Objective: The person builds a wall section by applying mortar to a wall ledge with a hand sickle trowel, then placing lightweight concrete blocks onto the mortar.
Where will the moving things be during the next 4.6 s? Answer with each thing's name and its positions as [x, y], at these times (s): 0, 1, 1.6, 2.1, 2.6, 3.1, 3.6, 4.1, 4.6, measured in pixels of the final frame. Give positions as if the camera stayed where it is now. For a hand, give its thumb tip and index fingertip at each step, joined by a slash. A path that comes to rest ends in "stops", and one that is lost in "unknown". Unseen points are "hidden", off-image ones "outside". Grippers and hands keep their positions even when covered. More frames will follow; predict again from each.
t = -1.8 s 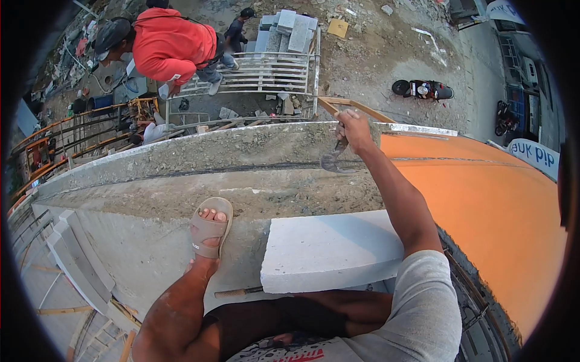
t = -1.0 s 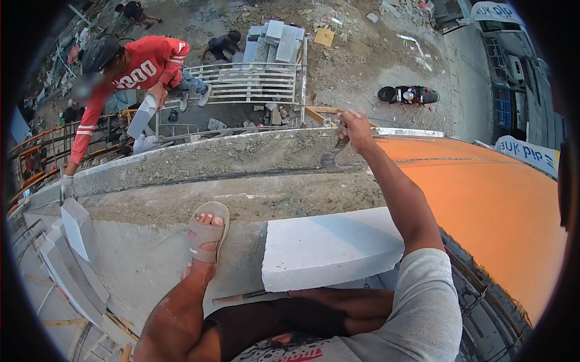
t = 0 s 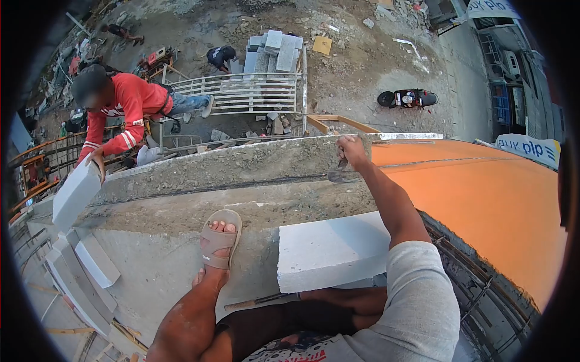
sickle trowel with curved blade: [343, 166] [338, 164] [338, 158] [340, 156] [342, 159] [352, 160] [347, 155] [342, 158] [348, 150]
right hand: [335, 132]/[339, 137] [332, 133]/[333, 138] [333, 131]/[333, 136] [335, 127]/[336, 132] [337, 125]/[337, 131] [349, 129]/[354, 135] [346, 126]/[347, 132] [341, 131]/[342, 136] [348, 119]/[348, 124]

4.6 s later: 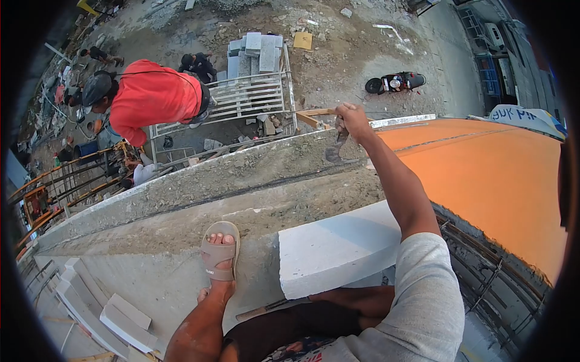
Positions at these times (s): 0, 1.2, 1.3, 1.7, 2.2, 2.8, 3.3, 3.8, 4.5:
sickle trowel with curved blade: [338, 144] [401, 131] [447, 139] [509, 299] [455, 358] [328, 344] [316, 310] [325, 321] [318, 313]
left hand: [244, 267]/[246, 244] [192, 233]/[189, 232] [211, 220]/[205, 212] [305, 214]/[302, 202] [351, 219]/[345, 212] [348, 205]/[343, 188] [332, 210]/[329, 210] [334, 219]/[332, 216] [320, 222]/[320, 216]
right hand: [334, 112]/[335, 117] [414, 90]/[425, 108] [470, 109]/[473, 134] unknown

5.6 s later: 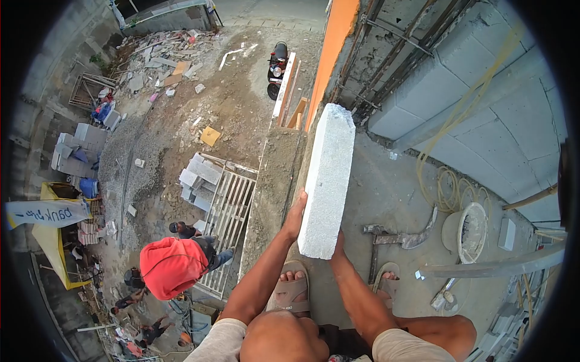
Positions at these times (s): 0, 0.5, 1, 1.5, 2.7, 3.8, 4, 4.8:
left hand: [299, 194]/[311, 189] [302, 194]/[311, 191] [305, 182]/[319, 183] [302, 195]/[308, 192] [307, 185]/[306, 183] [307, 185]/[322, 187] [305, 186]/[323, 190] [314, 237]/[303, 214]
right hand: [333, 219]/[320, 211] [337, 216]/[319, 209] [340, 204]/[321, 199] [336, 219]/[319, 211] [342, 213]/[327, 204] [339, 211]/[324, 203] [340, 206]/[322, 200] [335, 181]/[333, 169]

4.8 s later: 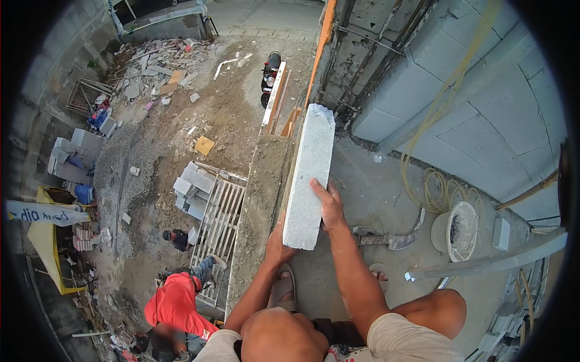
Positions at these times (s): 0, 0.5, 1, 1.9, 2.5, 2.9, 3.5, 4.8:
left hand: [299, 238]/[287, 216] [293, 233]/[284, 214] [292, 229]/[286, 211] [293, 230]/[285, 212] [301, 231]/[285, 211] [301, 232]/[284, 210] [301, 235]/[283, 210] [309, 232]/[281, 216]
right hand: [314, 181]/[313, 170] [317, 177]/[311, 172] [317, 177]/[314, 167] [318, 176]/[312, 170] [315, 176]/[313, 166] [315, 168]/[318, 162] [314, 166]/[315, 159] [298, 122]/[319, 103]

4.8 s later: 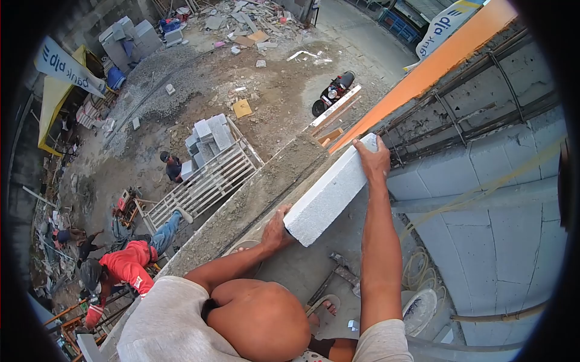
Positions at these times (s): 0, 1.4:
right hand: [355, 141]/[378, 138] [357, 142]/[394, 139]

